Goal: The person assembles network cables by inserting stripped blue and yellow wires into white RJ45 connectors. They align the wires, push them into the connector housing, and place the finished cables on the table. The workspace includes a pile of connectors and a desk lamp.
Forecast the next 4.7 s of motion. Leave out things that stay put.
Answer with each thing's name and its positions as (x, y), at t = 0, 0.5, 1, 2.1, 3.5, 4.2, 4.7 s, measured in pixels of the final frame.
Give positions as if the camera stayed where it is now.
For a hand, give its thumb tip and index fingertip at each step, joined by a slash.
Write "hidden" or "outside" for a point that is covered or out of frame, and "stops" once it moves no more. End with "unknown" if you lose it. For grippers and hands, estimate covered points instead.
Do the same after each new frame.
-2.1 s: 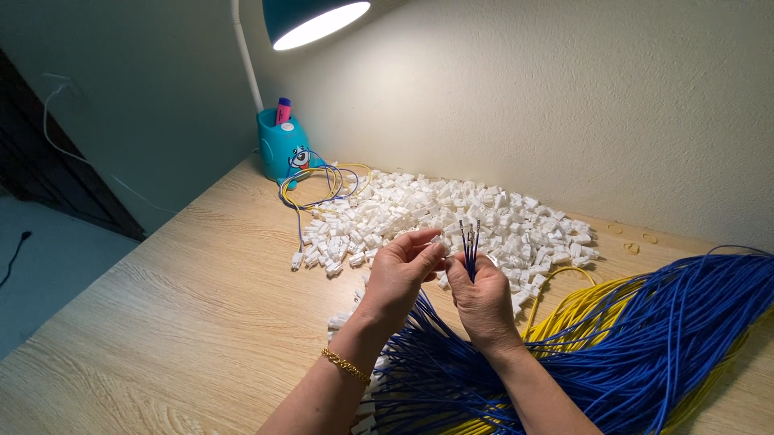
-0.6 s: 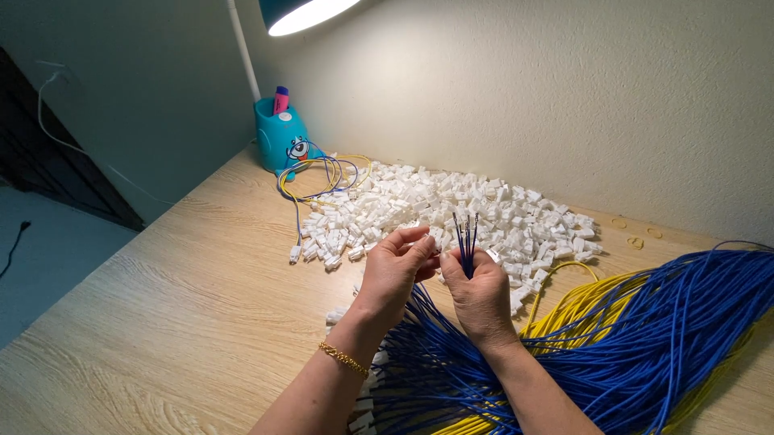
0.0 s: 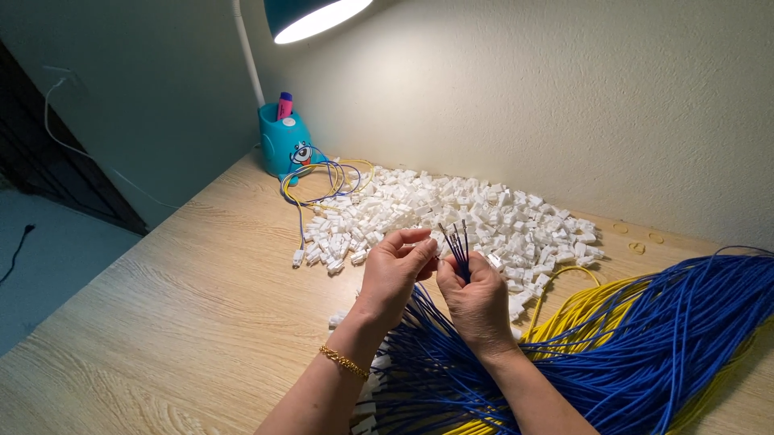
white plastic connector: (433, 247) (435, 247) (436, 249) (434, 247) (416, 235) (437, 254) (429, 244)
left hand: (434, 240)/(430, 231) (434, 240)/(430, 234) (438, 242)/(434, 236) (435, 240)/(433, 235) (411, 237)/(410, 229) (438, 256)/(424, 232) (420, 239)/(423, 232)

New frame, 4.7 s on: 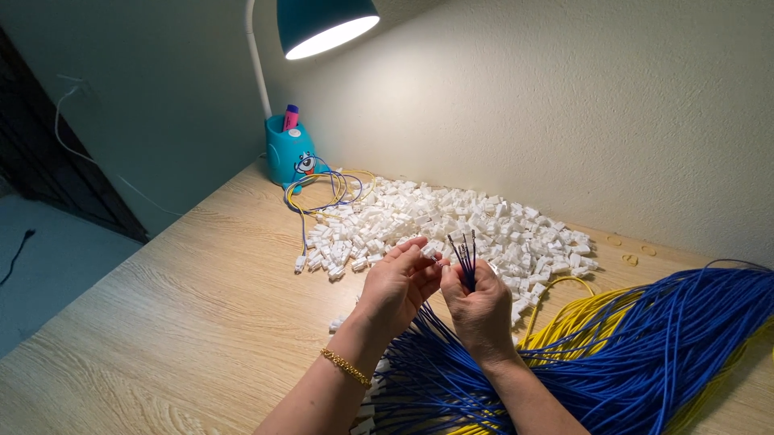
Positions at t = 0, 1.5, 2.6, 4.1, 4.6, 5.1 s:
small bunch of blue wires: (467, 268) (470, 267) (472, 269) (503, 251) stops
left hand: (421, 247)/(423, 240) (435, 250)/(436, 239) (440, 252)/(438, 242) (402, 273)/(398, 268) (445, 290)/(442, 277) (460, 296)/(460, 292)
right hand: (447, 269)/(454, 284) (451, 269)/(454, 282) (452, 272)/(456, 284) (490, 248)/(485, 246) (494, 242)/(481, 245) (494, 243)/(479, 246)

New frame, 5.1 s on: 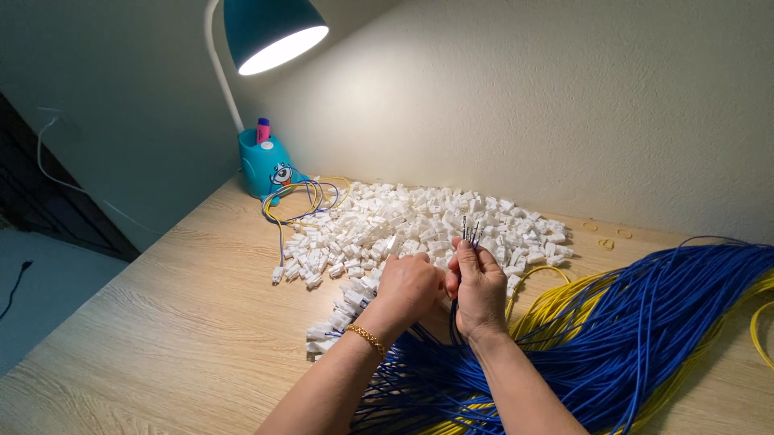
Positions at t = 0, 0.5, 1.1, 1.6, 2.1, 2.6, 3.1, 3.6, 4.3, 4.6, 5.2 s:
small bunch of blue wires: (472, 243) (435, 259) (439, 266) (443, 263) (435, 273) (435, 271) (437, 271) (435, 270) (435, 271) (436, 270) (482, 244)
left hand: (440, 293)/(440, 289) (399, 246)/(409, 237) (401, 248)/(404, 248) (386, 247)/(391, 235) (389, 245)/(388, 236) (398, 249)/(394, 243) (398, 247)/(402, 242) (398, 246)/(402, 239) (396, 248)/(401, 240) (398, 250)/(402, 243) (428, 283)/(429, 275)
right hand: (465, 238)/(451, 242) (420, 257)/(416, 262) (418, 261)/(417, 273) (421, 265)/(421, 271) (413, 274)/(418, 283) (413, 272)/(423, 282) (419, 270)/(430, 286) (414, 272)/(421, 285) (413, 270)/(418, 277) (416, 270)/(420, 276) (471, 238)/(462, 250)

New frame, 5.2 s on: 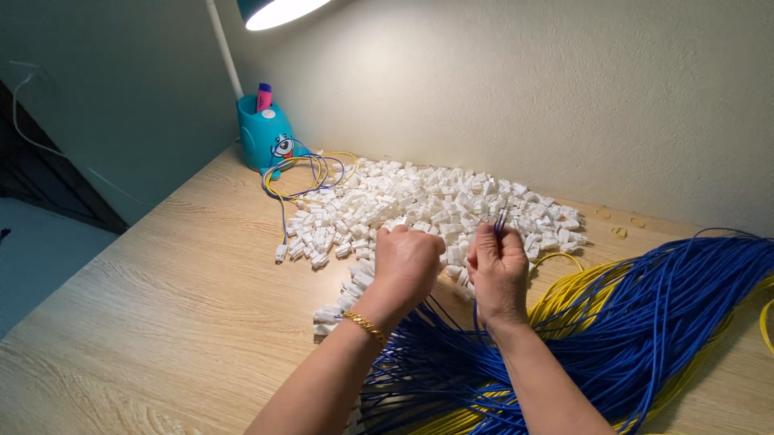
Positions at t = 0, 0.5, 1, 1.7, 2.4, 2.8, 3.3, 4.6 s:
small bunch of blue wires: (498, 230) (478, 231) (447, 250) (442, 255) (440, 258) (440, 258) (441, 260) (478, 228)
left hand: (435, 267)/(437, 259) (423, 266)/(424, 261) (410, 252)/(411, 226) (400, 254)/(403, 234) (410, 248)/(416, 233) (408, 243)/(411, 230) (411, 244)/(416, 233) (418, 249)/(413, 245)
right hand: (487, 223)/(476, 235) (465, 230)/(458, 233) (426, 252)/(425, 253) (422, 260)/(425, 263) (425, 260)/(431, 270) (421, 261)/(430, 267) (419, 260)/(428, 265) (472, 223)/(462, 236)

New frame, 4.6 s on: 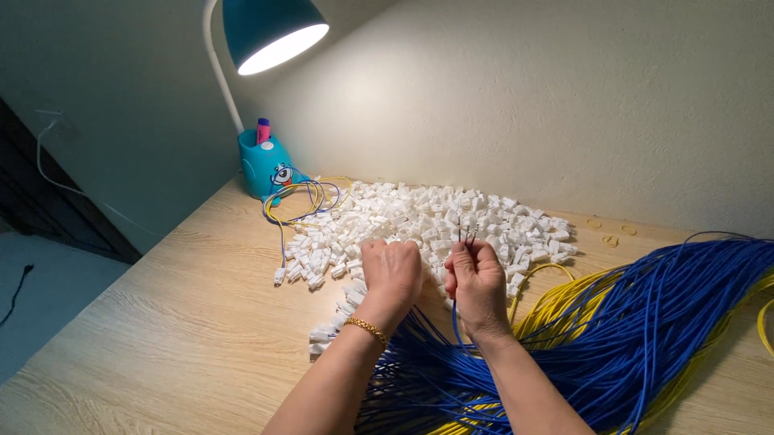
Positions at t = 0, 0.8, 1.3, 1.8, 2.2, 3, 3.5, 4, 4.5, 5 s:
small bunch of blue wires: (466, 243) (442, 267) stops
left hand: (413, 266)/(409, 263) (393, 259)/(397, 243) (383, 255)/(390, 244) (389, 263)/(392, 249) (393, 264)/(397, 249) (400, 265)/(403, 250) (398, 267)/(402, 251) (397, 264)/(400, 244) (402, 267)/(408, 253) (402, 265)/(405, 250)
right hand: (459, 238)/(450, 251) (417, 268)/(418, 267) (420, 270)/(419, 268) (416, 270)/(418, 273) (418, 269)/(421, 275) (416, 271)/(419, 278) (417, 268)/(418, 275) (415, 268)/(413, 270) (419, 270)/(420, 278) (417, 271)/(420, 282)

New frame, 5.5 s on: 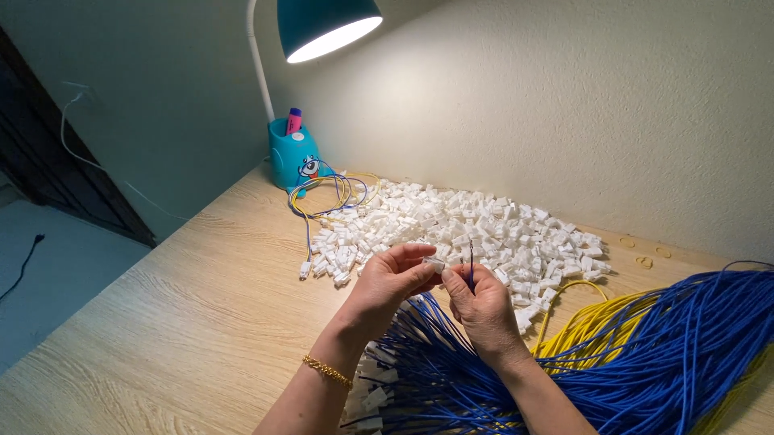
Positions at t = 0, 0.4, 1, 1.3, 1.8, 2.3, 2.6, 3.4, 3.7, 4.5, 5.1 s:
small bunch of blue wires: (470, 275) (465, 271) (535, 262) (539, 249) (520, 252) (457, 274) (451, 274) (451, 270) (451, 269) (447, 270) (462, 272)
white plastic connector: hidden hidden hidden hidden hidden (419, 249) (413, 256) (420, 268) (425, 264) (411, 255) (419, 260)
left hand: (435, 268)/(437, 253) (431, 264)/(429, 248) (474, 306)/(478, 292) (479, 319)/(485, 312) (473, 286)/(481, 268) (408, 253)/(408, 243) (407, 257)/(414, 243) (420, 267)/(425, 254) (423, 263)/(430, 261) (408, 252)/(414, 240) (416, 256)/(420, 241)
right hand: (446, 274)/(447, 278) (444, 272)/(441, 283) (546, 235)/(529, 244) (539, 232)/(525, 240) (508, 238)/(496, 245) (435, 272)/(433, 280) (434, 283)/(431, 292) (439, 278)/(438, 295) (438, 277)/(436, 293) (437, 281)/(432, 291) (441, 277)/(443, 290)

